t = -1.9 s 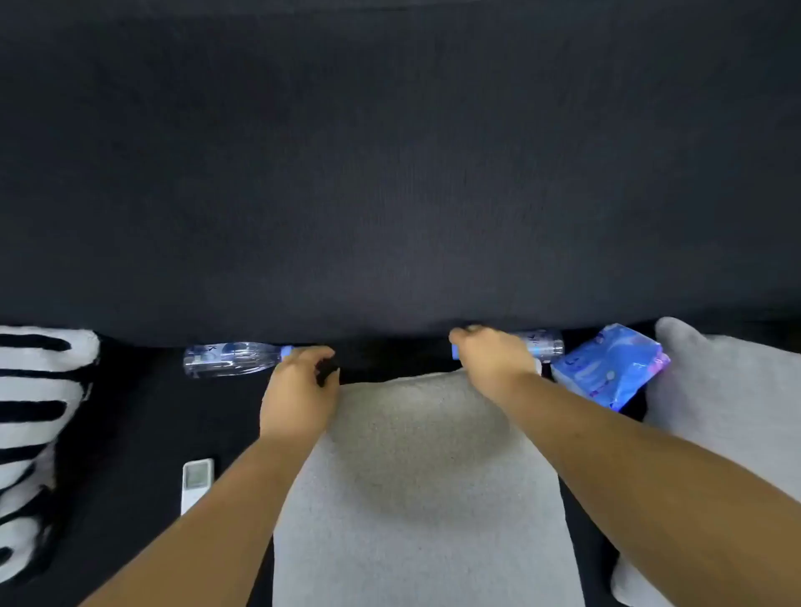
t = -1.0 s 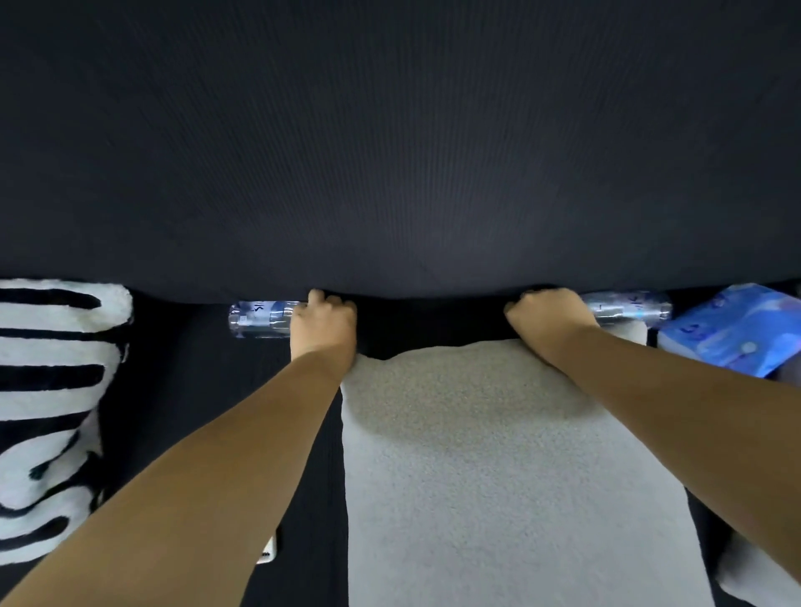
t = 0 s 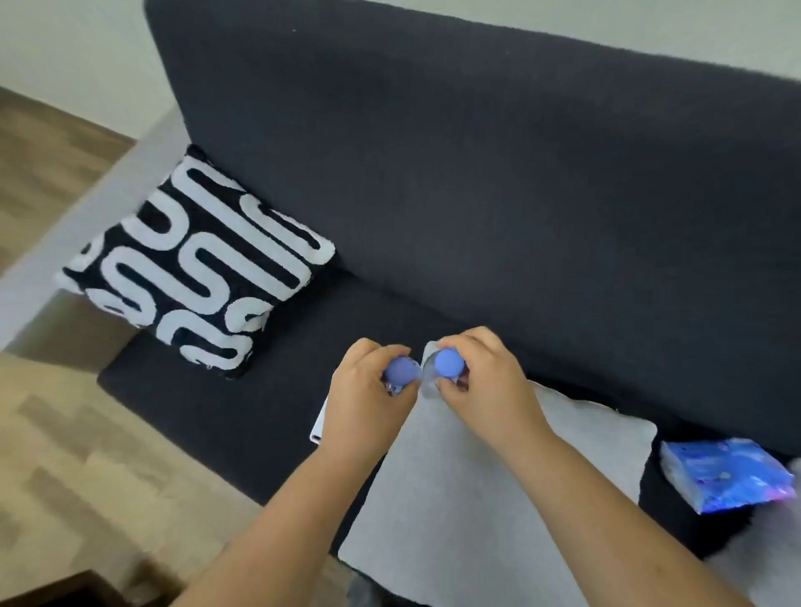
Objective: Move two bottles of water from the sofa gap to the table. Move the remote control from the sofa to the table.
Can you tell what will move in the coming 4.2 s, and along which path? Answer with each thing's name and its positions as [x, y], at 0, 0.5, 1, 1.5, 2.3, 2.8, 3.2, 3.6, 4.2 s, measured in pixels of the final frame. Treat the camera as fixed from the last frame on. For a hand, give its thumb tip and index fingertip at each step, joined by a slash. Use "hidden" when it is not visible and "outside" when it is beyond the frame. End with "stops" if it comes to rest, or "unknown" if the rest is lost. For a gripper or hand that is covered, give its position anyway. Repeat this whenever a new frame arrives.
clear water bottle with blue cap: [400, 374] outside outside hidden outside outside outside stops
clear water bottle with blue cap: [442, 368] outside outside outside outside outside outside stops
left hand: [412, 382]/[410, 360] outside outside unknown
right hand: [447, 377]/[439, 346] outside outside unknown

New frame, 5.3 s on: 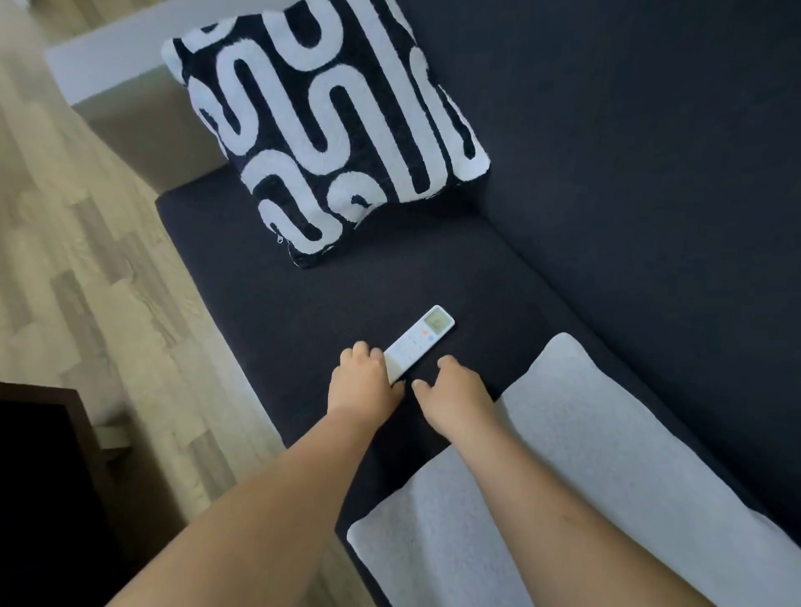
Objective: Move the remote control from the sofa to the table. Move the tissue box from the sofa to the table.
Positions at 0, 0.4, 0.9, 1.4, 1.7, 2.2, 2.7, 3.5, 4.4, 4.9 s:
white remote control: [414, 344] [379, 378] outside outside outside outside outside outside stops
left hand: [405, 379]/[378, 367] [390, 407]/[358, 427] [4, 584]/[39, 571] outside outside outside outside outside outside outside
right hand: [419, 380]/[440, 367] [379, 386]/[385, 394] [28, 533]/outside outside outside outside outside outside outside outside

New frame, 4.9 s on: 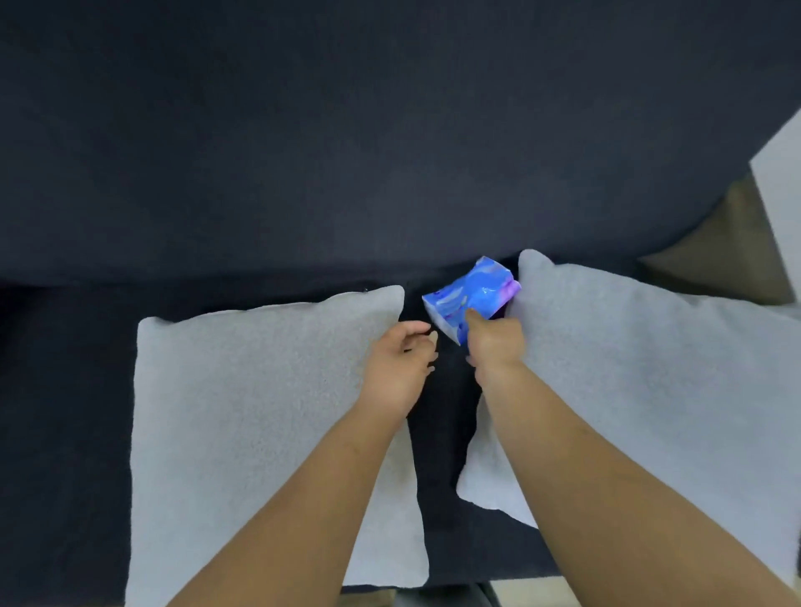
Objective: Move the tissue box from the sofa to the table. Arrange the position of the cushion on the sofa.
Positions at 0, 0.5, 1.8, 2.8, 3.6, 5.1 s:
blue tissue pack: [471, 298] [455, 263] outside outside outside hidden
left hand: [431, 336]/[433, 328] [380, 299]/[373, 284] outside outside outside outside
right hand: [467, 309]/[471, 325] [450, 274]/[466, 267] outside outside outside outside

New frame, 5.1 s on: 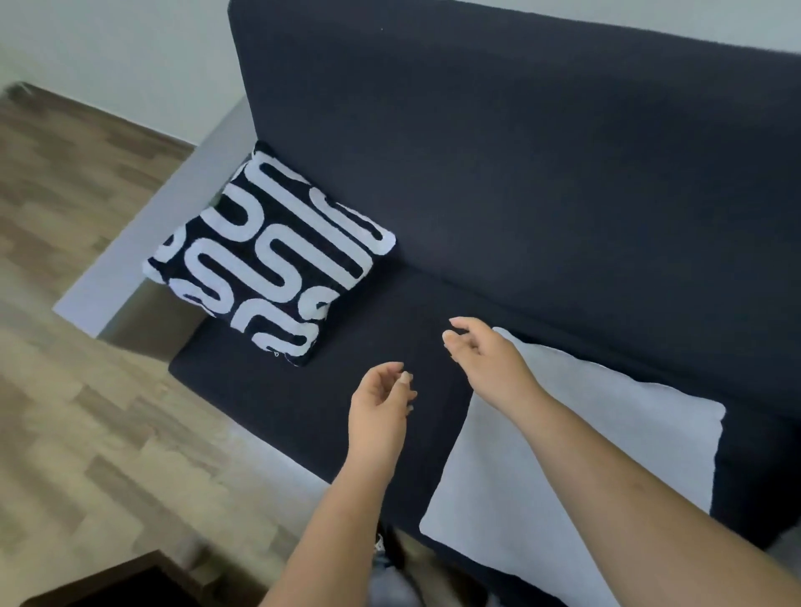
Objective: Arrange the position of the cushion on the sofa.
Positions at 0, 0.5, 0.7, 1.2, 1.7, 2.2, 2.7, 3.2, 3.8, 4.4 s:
black and white patterned cushion: [272, 254] [272, 254] [272, 254] [271, 261] [342, 197] [686, 233] [675, 307] [661, 322] stops
light gray cushion: [576, 469] [576, 469] [576, 469] [576, 469] [576, 469] [576, 469] [576, 469] [576, 469] [542, 510] [541, 518]
left hand: [402, 375]/[406, 367] [266, 301]/[266, 299] [225, 284]/[214, 300] [241, 270]/[207, 287] [323, 233]/[282, 214] [601, 281]/[572, 224] [594, 322]/[577, 307] [593, 322]/[571, 307] [558, 355]/[507, 340] [558, 395]/[526, 381]
right hand: [448, 331]/[449, 320] [344, 244]/[351, 243] [305, 215]/[325, 208] [279, 206]/[326, 194] [403, 192]/[426, 184] [791, 301]/outside [733, 381]/[738, 378] [718, 372]/[704, 397] [710, 427]/[733, 444] [699, 438]/[728, 467]

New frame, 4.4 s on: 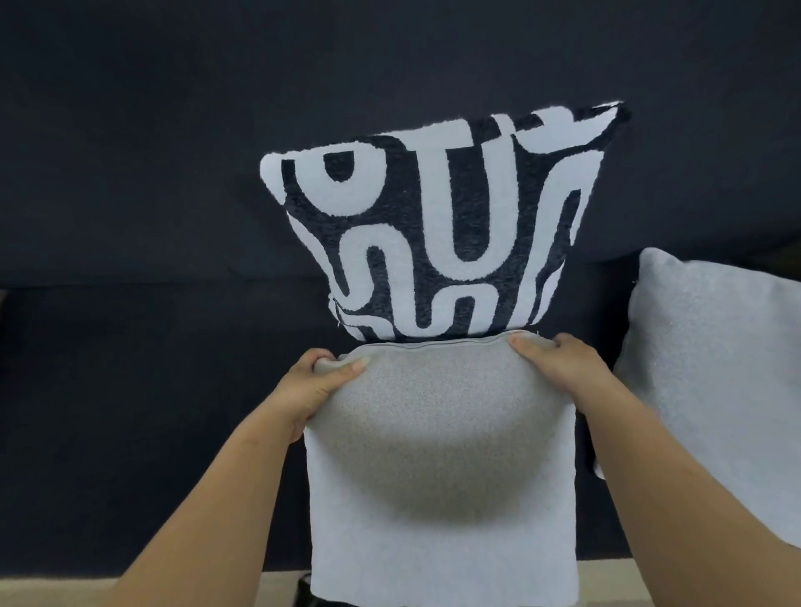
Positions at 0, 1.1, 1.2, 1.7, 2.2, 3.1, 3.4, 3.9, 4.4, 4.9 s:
black and white patterned cushion: [441, 233] [441, 233] [441, 233] [441, 233] [441, 233] [419, 258] [419, 252] [395, 256] stops
light gray cushion: [442, 466] [160, 326] [143, 311] [172, 284] [125, 285] stops
light gray cushion: [723, 382] [723, 382] [723, 382] [723, 382] [723, 382] [723, 382] [723, 382] [723, 382] [723, 382] outside
left hand: [369, 361]/[343, 358] outside outside outside [284, 275]/[276, 247] [336, 282]/[305, 263] [415, 315]/[406, 297] [526, 326]/[505, 317] [693, 326]/[663, 330] [746, 327]/[647, 341]
right hand: [512, 331]/[552, 339] [101, 202]/[167, 195] [71, 189]/[139, 182] [95, 160]/[162, 112] [341, 185]/[362, 155] [514, 265]/[547, 250] [448, 298]/[451, 285] [526, 298]/[539, 270] outside outside

